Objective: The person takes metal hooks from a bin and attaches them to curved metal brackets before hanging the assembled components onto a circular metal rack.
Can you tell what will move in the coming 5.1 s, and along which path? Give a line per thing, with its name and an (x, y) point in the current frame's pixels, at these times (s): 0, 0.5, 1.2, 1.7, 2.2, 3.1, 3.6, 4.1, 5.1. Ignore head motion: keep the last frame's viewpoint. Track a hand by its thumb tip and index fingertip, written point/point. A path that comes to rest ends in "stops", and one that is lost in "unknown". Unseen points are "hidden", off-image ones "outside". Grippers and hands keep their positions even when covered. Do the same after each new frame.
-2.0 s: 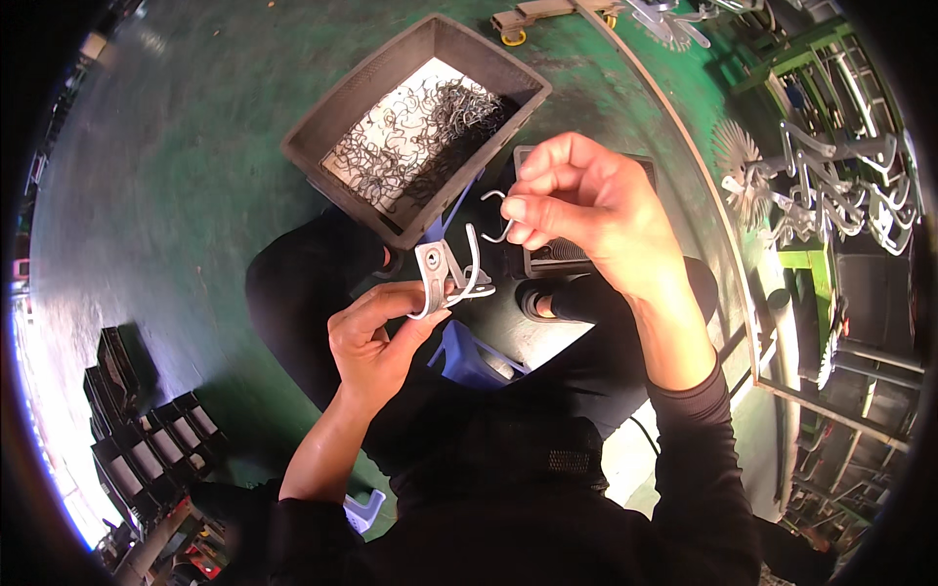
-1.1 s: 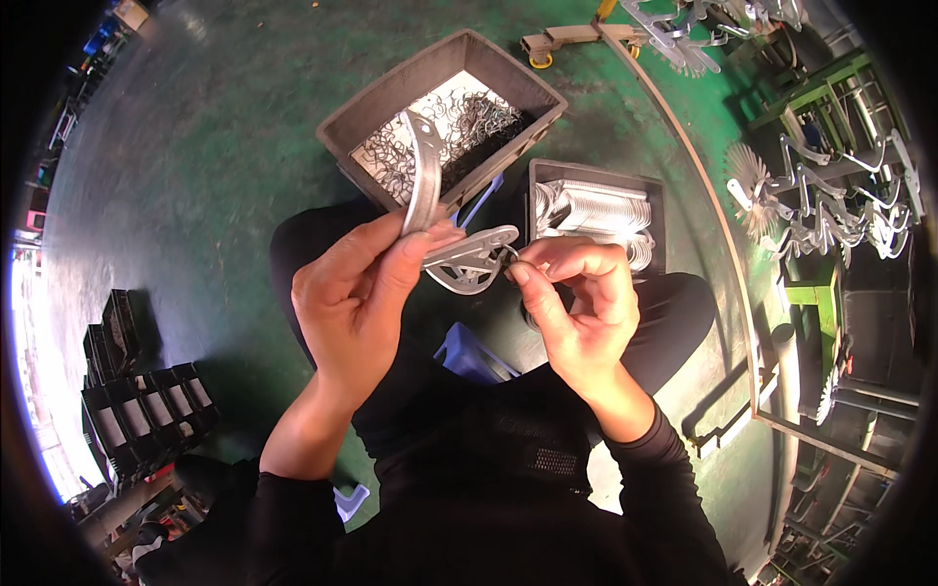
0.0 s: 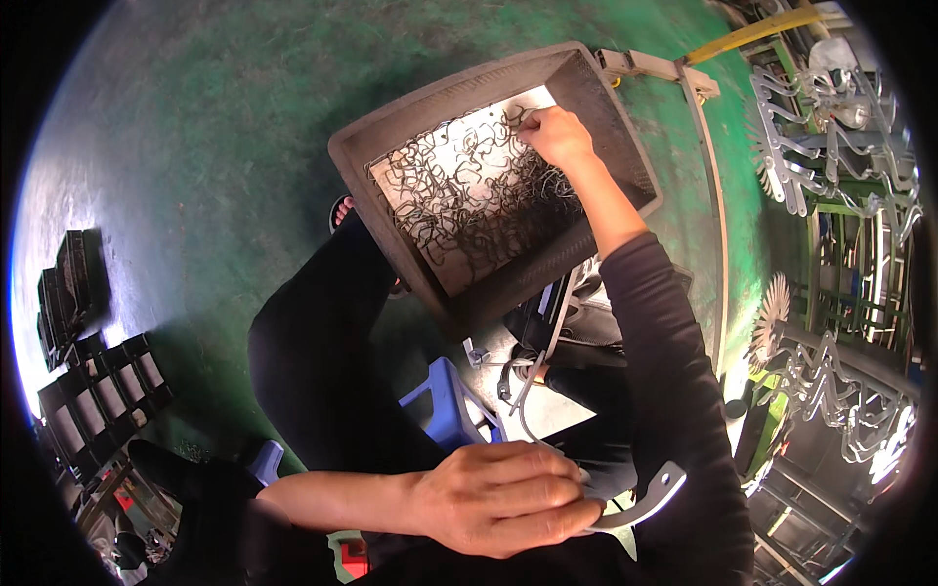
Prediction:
curved metal bracket set: (633, 508) (628, 507) (619, 495) (610, 477) (615, 520) hidden hidden hidden hidden
small metal wire hook: hidden hidden (504, 122) (636, 203) (724, 503) hidden hidden hidden hidden
left hand: (589, 511)/(588, 504) (578, 513)/(583, 499) (569, 508)/(582, 491) (558, 491)/(574, 494) (586, 524)/(598, 526) unknown
right hand: (522, 136)/(528, 131) (513, 132)/(525, 124) (497, 135)/(511, 129) (661, 210)/(662, 186) (741, 509)/(760, 478) unknown

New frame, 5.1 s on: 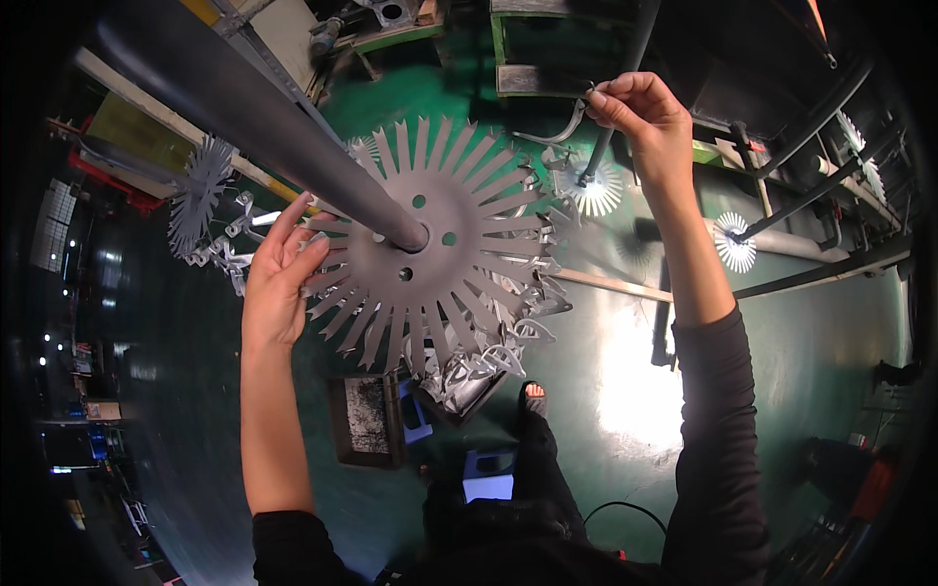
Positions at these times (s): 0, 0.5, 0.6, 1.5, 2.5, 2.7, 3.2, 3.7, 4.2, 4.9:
curved metal bracket set: (557, 135) (498, 158) (492, 160) (489, 173) hidden hidden hidden hidden hidden hidden
stack of curved metal brackets: hidden hidden hidden hidden hidden hidden (504, 352) (507, 347) (475, 380) (435, 473)
small metal wire hook: (589, 89) (515, 119) (506, 128) (501, 145) hidden hidden hidden hidden hidden hidden
left hand: (325, 242)/(312, 196) (323, 252)/(314, 210) (321, 253)/(315, 214) (324, 251)/(312, 208) (445, 428)/(448, 425) (486, 390)/(484, 384) (510, 361)/(504, 358) (514, 358)/(507, 356) (481, 387)/(480, 386) (441, 486)/(440, 481)
right hand: (599, 96)/(608, 88) (527, 124)/(545, 118) (520, 133)/(540, 128) (518, 156)/(530, 151) (487, 419)/(485, 416) (498, 417)/(495, 415) (524, 431)/(520, 429) (525, 437)/(521, 434) (497, 432)/(501, 420) (434, 485)/(437, 478)

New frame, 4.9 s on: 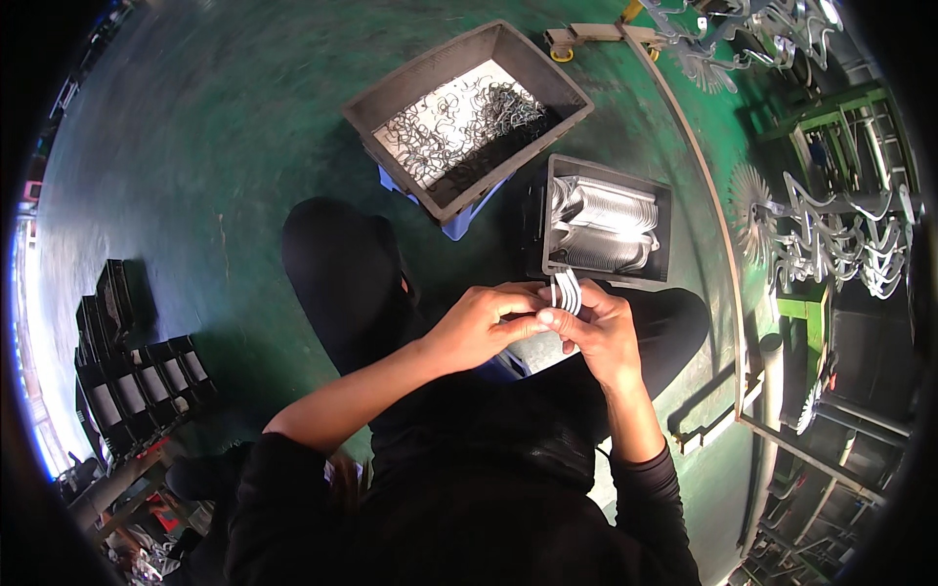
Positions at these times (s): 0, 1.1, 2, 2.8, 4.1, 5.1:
stack of curved metal brackets: (564, 293) (434, 240) (420, 224) (455, 254) (404, 125) (311, 94)
small metal wire hook: hidden (466, 137) (480, 129) (494, 193) (489, 168) (388, 119)
left hand: (543, 327)/(544, 315) (439, 277)/(448, 256) (430, 250)/(438, 234) (457, 279)/(456, 263) (422, 146)/(410, 118) (302, 130)/(298, 110)
right hand: (541, 312)/(546, 305) (469, 136)/(485, 124) (484, 120)/(485, 122) (509, 189)/(524, 174) (492, 177)/(519, 173) (475, 97)/(474, 92)

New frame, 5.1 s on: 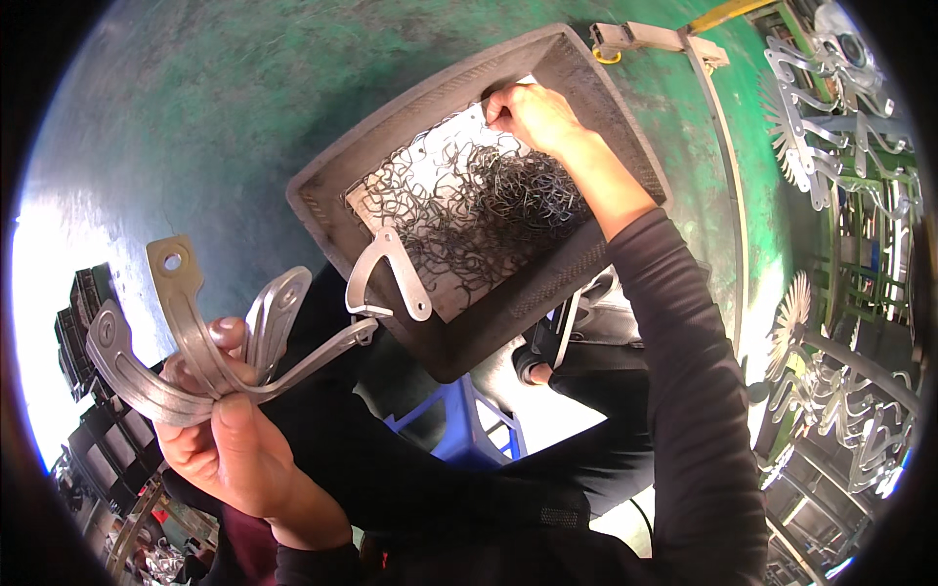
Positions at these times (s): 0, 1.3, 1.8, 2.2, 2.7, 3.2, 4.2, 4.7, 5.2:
stack of curved metal brackets: (198, 366) (428, 488) (436, 511) (420, 585) outside (421, 573) (482, 485) (480, 478) (474, 463)
small metal wire hook: (488, 117) (532, 501) (550, 555) (571, 558) (567, 529) hidden hidden hidden hidden
left hand: (219, 421)/(193, 349) (454, 507)/(446, 493) (444, 527)/(443, 513) outside/(431, 568) outside outside (467, 510)/(472, 496) (467, 502)/(471, 489) (466, 493)/(464, 485)
right hand: (500, 128)/(499, 119) (551, 511)/(580, 453) (560, 555)/(609, 544) (573, 556)/(614, 554) (568, 522)/(601, 534) (607, 239)/(611, 232) (559, 122)/(556, 121) (575, 141)/(569, 141) (578, 149)/(580, 145)

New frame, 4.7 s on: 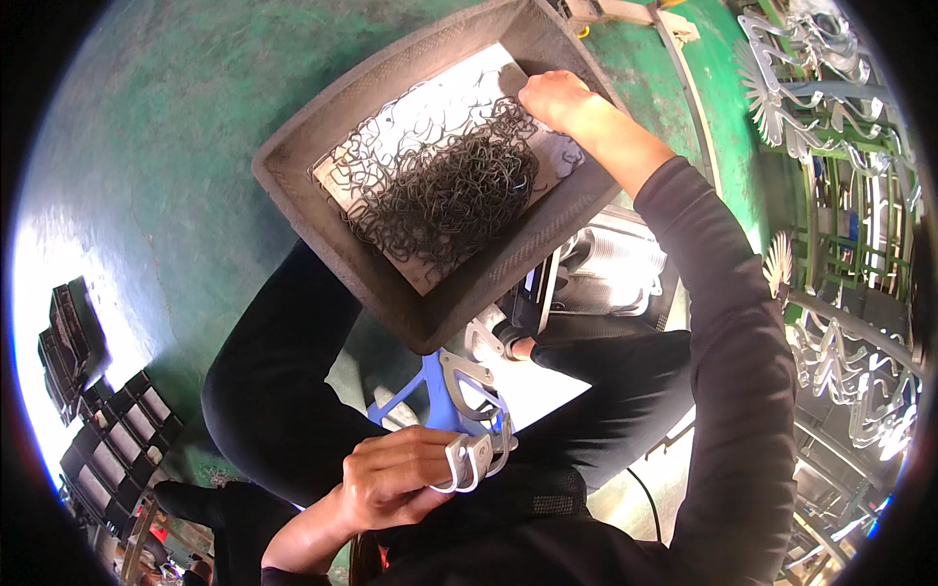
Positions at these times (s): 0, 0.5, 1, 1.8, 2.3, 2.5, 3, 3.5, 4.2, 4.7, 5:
stack of curved metal brackets: (472, 454) (463, 439) (469, 439) (465, 440) (465, 444) (485, 454) (507, 493) (442, 511) (580, 536) (528, 475) (515, 466)
small metal wire hook: hidden hidden hidden (533, 123) (579, 193) (619, 356) (576, 494) (590, 545) (571, 496) hidden hidden
left hand: (460, 482)/(463, 466) (458, 473)/(455, 463) (460, 472)/(462, 463) (455, 472)/(457, 462) (457, 480)/(459, 471) (477, 486)/(478, 477) (499, 510)/(497, 509) (445, 536)/(455, 481) (539, 559)/(548, 564) (487, 489)/(504, 481) (476, 484)/(493, 467)
right hand: (545, 108)/(540, 108) (549, 115)/(551, 111) (562, 97)/(564, 99) (540, 130)/(545, 120) (601, 189)/(594, 156) (648, 366)/(647, 310) (590, 498)/(612, 472) (598, 545)/(625, 541) (564, 495)/(596, 502) (501, 134)/(499, 129) (504, 89)/(495, 89)

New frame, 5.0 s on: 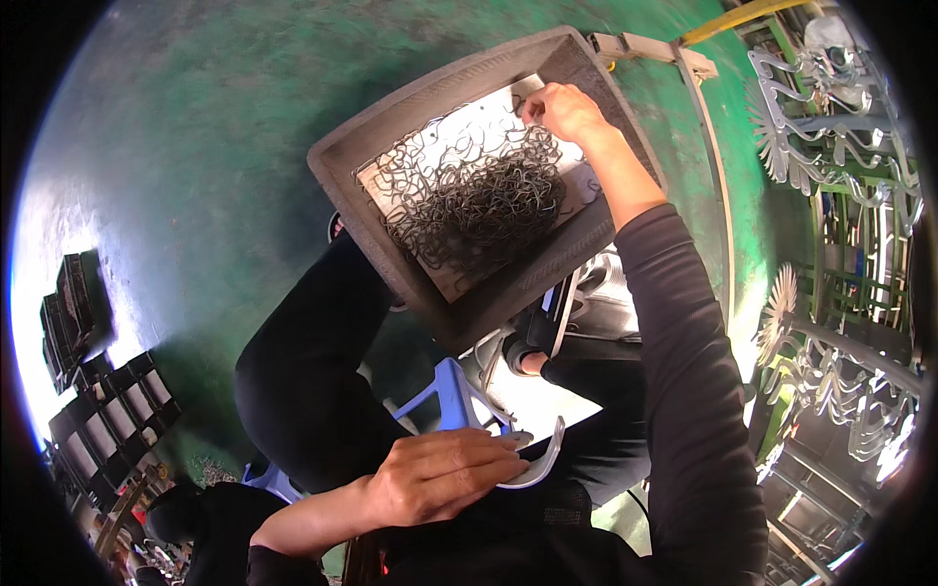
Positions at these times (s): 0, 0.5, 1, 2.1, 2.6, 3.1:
stack of curved metal brackets: (536, 461) (536, 454) (538, 451) (530, 447) stops
right hand: (538, 117)/(530, 116) (518, 117)/(511, 110) (544, 130)/(539, 117) (562, 137)/(552, 131) (573, 119)/(563, 121) (581, 129)/(581, 131)

